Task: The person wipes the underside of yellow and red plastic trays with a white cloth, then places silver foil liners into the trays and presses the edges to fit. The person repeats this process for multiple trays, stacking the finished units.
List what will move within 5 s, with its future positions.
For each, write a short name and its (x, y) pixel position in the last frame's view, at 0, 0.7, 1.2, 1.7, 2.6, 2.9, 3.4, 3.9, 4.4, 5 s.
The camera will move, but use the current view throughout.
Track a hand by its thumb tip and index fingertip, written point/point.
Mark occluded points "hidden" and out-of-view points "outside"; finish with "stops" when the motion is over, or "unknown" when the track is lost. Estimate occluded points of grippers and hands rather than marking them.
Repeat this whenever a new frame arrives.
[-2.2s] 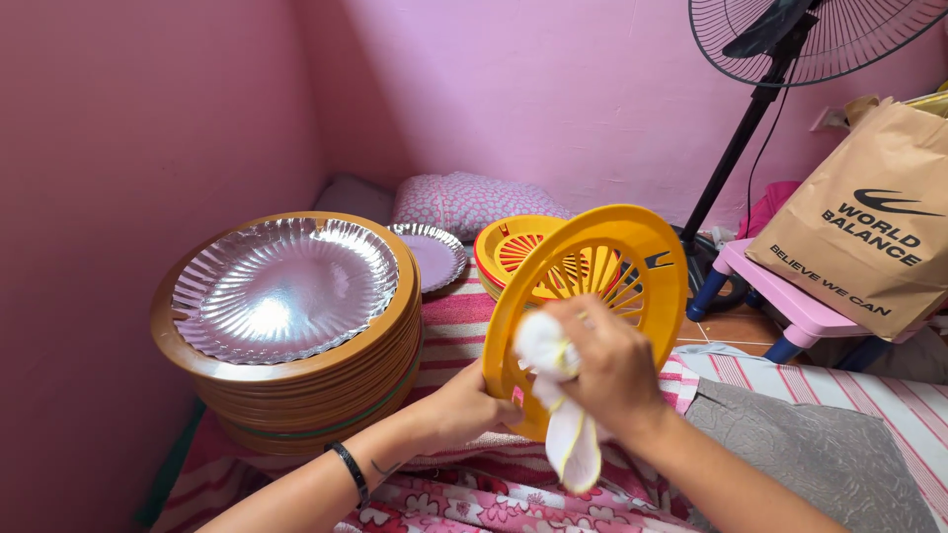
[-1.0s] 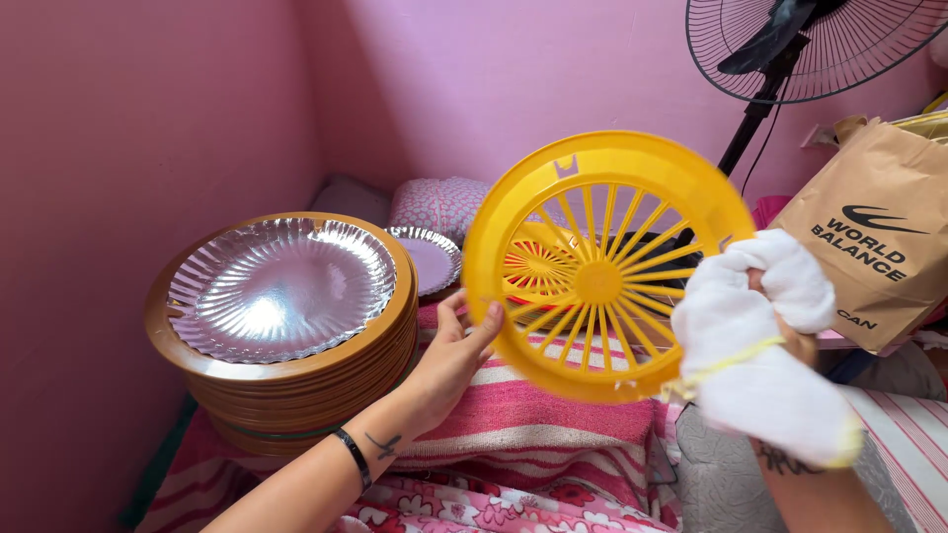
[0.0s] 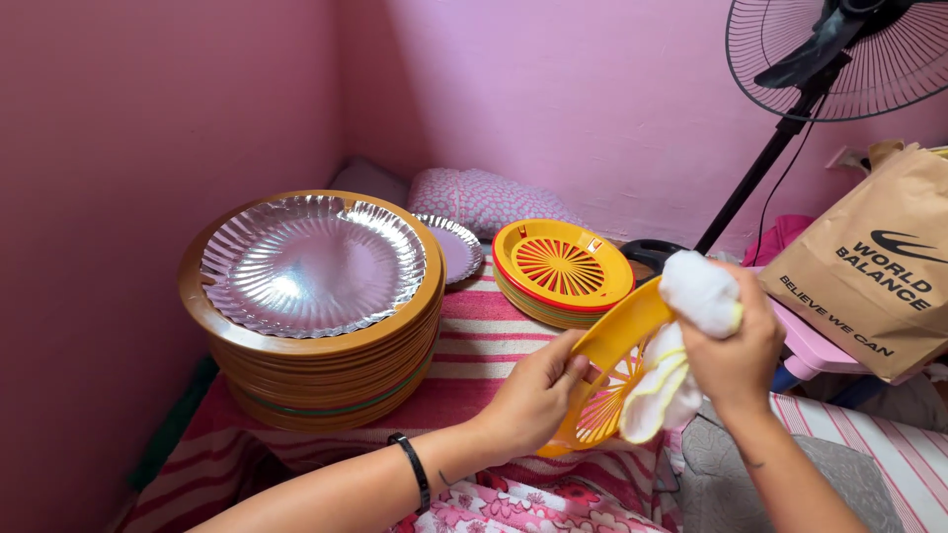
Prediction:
yellow plastic tray: (619, 370) (553, 274) (600, 350) (547, 257) (616, 327) (683, 278) (655, 292) (654, 292) (627, 313) (580, 330)
white cloth with yellow trim: (683, 329) (575, 404) (669, 326) (582, 425) (633, 406) (633, 406) (633, 406) (633, 406) (633, 406) hidden
silver foil liner: (443, 249) (443, 249) (443, 249) (443, 249) (443, 249) (443, 249) (483, 248) (465, 245) (686, 194) (664, 346)
left hand: (585, 362)/(604, 349) (454, 266)/(475, 261) (535, 314)/(553, 309) (452, 256)/(474, 246) (540, 378)/(577, 340) (482, 303)/(478, 280) (468, 275)/(469, 268) (446, 255)/(449, 268) (593, 262)/(603, 245) (599, 450)/(599, 378)
right hand: (673, 307)/(698, 267) (562, 439)/(543, 403) (674, 324)/(699, 281) (573, 395)/(581, 352) (697, 334)/(690, 314) (752, 309)/(782, 291) (734, 310)/(751, 295) (733, 311)/(747, 297) (721, 313)/(695, 313) (707, 322)/(667, 318)

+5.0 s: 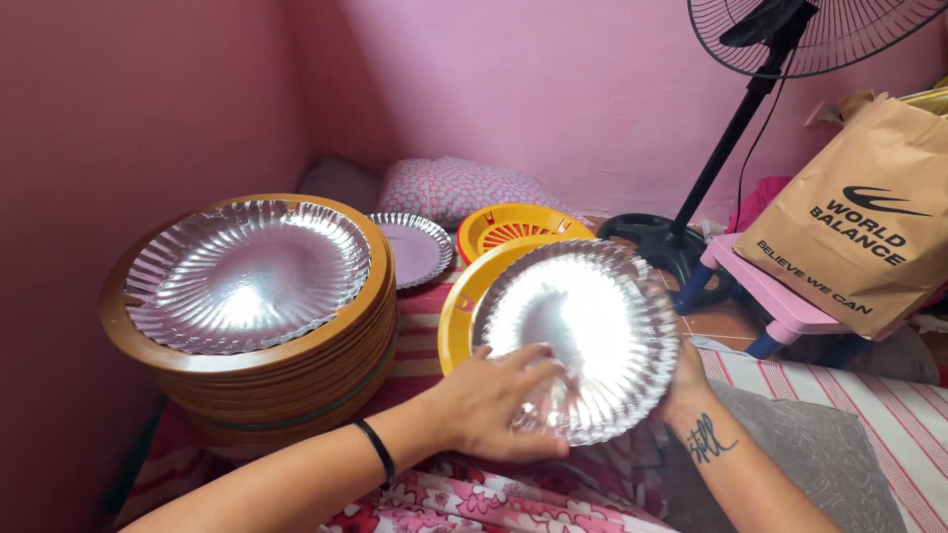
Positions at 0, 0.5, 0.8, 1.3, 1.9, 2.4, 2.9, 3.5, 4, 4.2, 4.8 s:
yellow plastic tray: (536, 323) (550, 314) (543, 328) (563, 330) (543, 366) (538, 374) (558, 383) (550, 368) (535, 391) stops
silver foil liner: (576, 341) (549, 340) (550, 351) (554, 348) (540, 390) (533, 398) (553, 390) (542, 372) (524, 405) stops
left hand: (548, 449)/(547, 373) (472, 309)/(449, 270) (478, 311)/(444, 298) (470, 308)/(454, 291) (493, 311)/(476, 272) (496, 320)/(487, 294) (502, 324)/(491, 293) (503, 306)/(486, 281) (517, 318)/(509, 319) stops
right hand: (659, 303)/(623, 302) (659, 291)/(634, 286) (632, 315)/(649, 283) (636, 313)/(670, 295) (600, 334)/(614, 321) (581, 347)/(598, 328) (588, 331)/(632, 294) (609, 316)/(611, 279) (595, 350)/(574, 340) (596, 344)/(576, 333) (553, 356)/(577, 337)

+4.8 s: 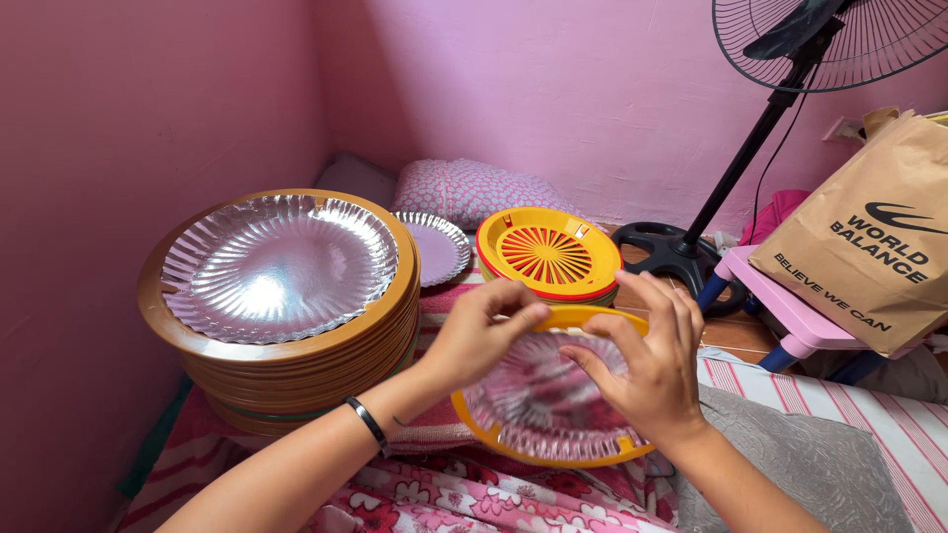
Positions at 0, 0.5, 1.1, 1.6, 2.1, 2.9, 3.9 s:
yellow plastic tray: (563, 385) (588, 385) (586, 382) (583, 402) (555, 382) (587, 421) (575, 390)
silver foil liner: (560, 392) (588, 388) (586, 385) (586, 402) (554, 398) (590, 426) (575, 394)
left hand: (540, 313)/(530, 317) (531, 318)/(526, 319) (534, 319)/(520, 319) (534, 308)/(524, 309) (546, 322)/(534, 318) (537, 326)/(538, 348) (535, 338)/(520, 312)
right hand: (579, 352)/(605, 334) (617, 324)/(649, 322) (621, 316)/(656, 321) (616, 316)/(632, 303) (598, 344)/(581, 333) (557, 357)/(561, 345) (594, 328)/(632, 275)

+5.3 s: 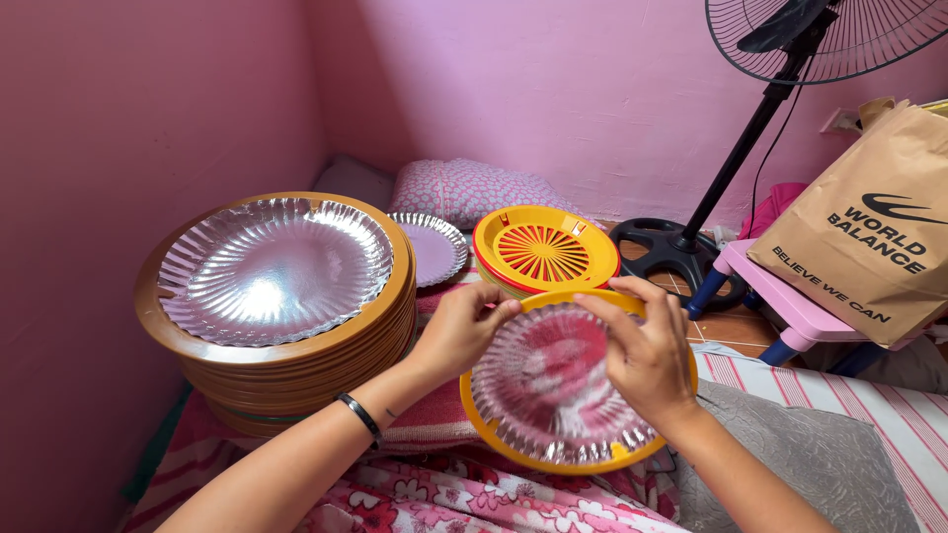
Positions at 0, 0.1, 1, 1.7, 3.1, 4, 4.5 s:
yellow plastic tray: (576, 381) (575, 398) (583, 424) (577, 426) (540, 423) (525, 422) (529, 296)
silver foil liner: (570, 382) (572, 402) (583, 434) (576, 434) (539, 429) (524, 426) (530, 294)
left hand: (519, 306)/(509, 308) (530, 319)/(519, 316) (539, 341)/(548, 358) (530, 337)/(531, 348) (530, 352)/(535, 321) (522, 346)/(544, 323) (434, 237)/(427, 219)
right hand: (613, 329)/(587, 302) (576, 341)/(564, 318) (556, 369)/(556, 360) (548, 361)/(554, 334) (563, 345)/(567, 320) (559, 350)/(556, 319) (618, 302)/(608, 302)

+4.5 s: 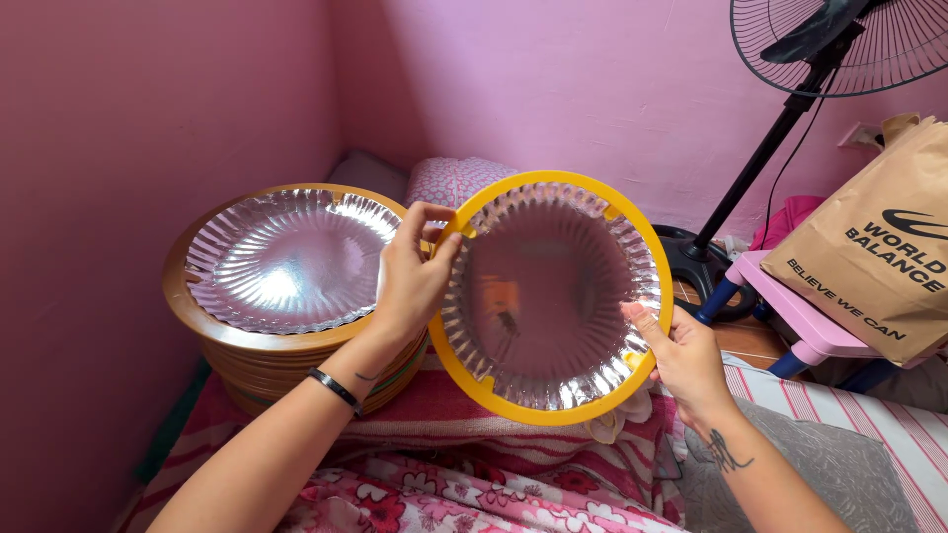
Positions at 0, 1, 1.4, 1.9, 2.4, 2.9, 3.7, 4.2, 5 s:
yellow plastic tray: (551, 298) (287, 268) stops
white cloth with yellow trim: (619, 419) (583, 367) (607, 348) (611, 355) (644, 356) (671, 341) (655, 345) (647, 337) (673, 314)
silver foil liner: (551, 296) (286, 262) stops
silver foil liner: (446, 244) (446, 244) (437, 257) (447, 201) (558, 324) (529, 354) (505, 380) stops
yellow plastic tray: (561, 257) (561, 257) (561, 257) (561, 257) (561, 257) (561, 257) (561, 257) (569, 253) (660, 399)
left hand: (457, 236)/(451, 218) (486, 263)/(490, 261) (449, 288)/(449, 288) (475, 237)/(473, 215) (547, 410)/(553, 399) (492, 447)/(525, 386) (539, 277)/(508, 258) (516, 268)/(497, 254) (559, 434)/(576, 383)
right hand: (633, 309)/(622, 309) (585, 370)/(600, 368) (609, 346)/(611, 351) (614, 346)/(624, 331) (654, 333)/(639, 324) (669, 324)/(717, 308) (648, 333)/(688, 310) (636, 334)/(673, 303) (639, 317)/(692, 259)

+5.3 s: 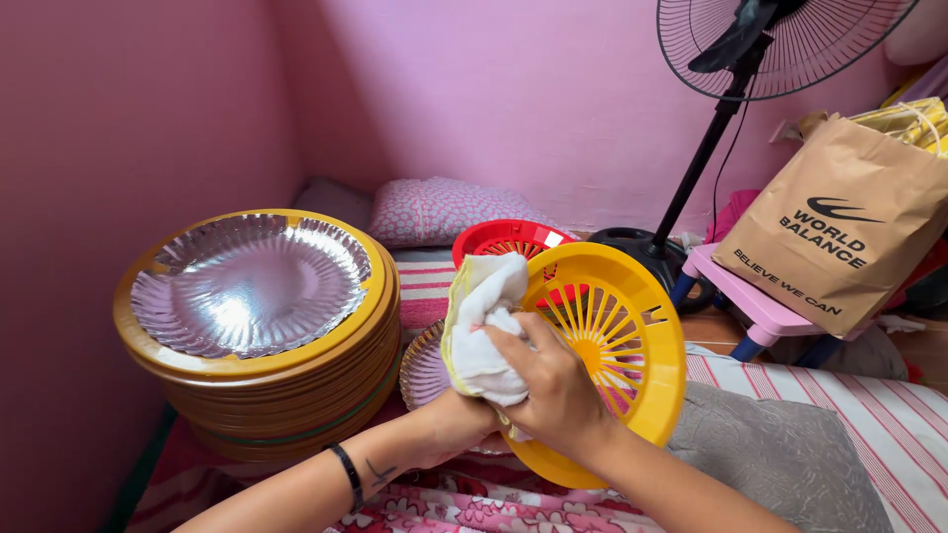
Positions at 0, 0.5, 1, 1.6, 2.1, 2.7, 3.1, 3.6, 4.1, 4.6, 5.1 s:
white cloth with yellow trim: (487, 329) hidden hidden (618, 290) hidden hidden (614, 360) (580, 416) stops
silver foil liner: (452, 378) (452, 378) (452, 378) (452, 378) (452, 378) (452, 378) (452, 378) (452, 378) (554, 362) (561, 243) (553, 279)
yellow plastic tray: (585, 360) (571, 336) (505, 263) (527, 305) (564, 352) (513, 271) (455, 231) (442, 207) (456, 222) (494, 255) (514, 283)
left hand: (532, 420)/(546, 384) (509, 403)/(514, 346) (453, 316)/(472, 298) (490, 382)/(507, 348) (503, 416)/(524, 386) (456, 322)/(482, 312) (427, 295)/(421, 265) (424, 282)/(411, 248) (420, 280)/(435, 276) (457, 314)/(458, 303) (443, 306)/(434, 280)
right hand: (495, 381)/(497, 325) (511, 339)/(525, 297) (564, 351)/(577, 317) (612, 322)/(620, 285) (534, 329)/(541, 285) (535, 371)/(517, 331) (596, 372)/(602, 333) (529, 388)/(551, 344) (627, 312)/(636, 309) (615, 291)/(620, 287) (619, 309)/(628, 284)

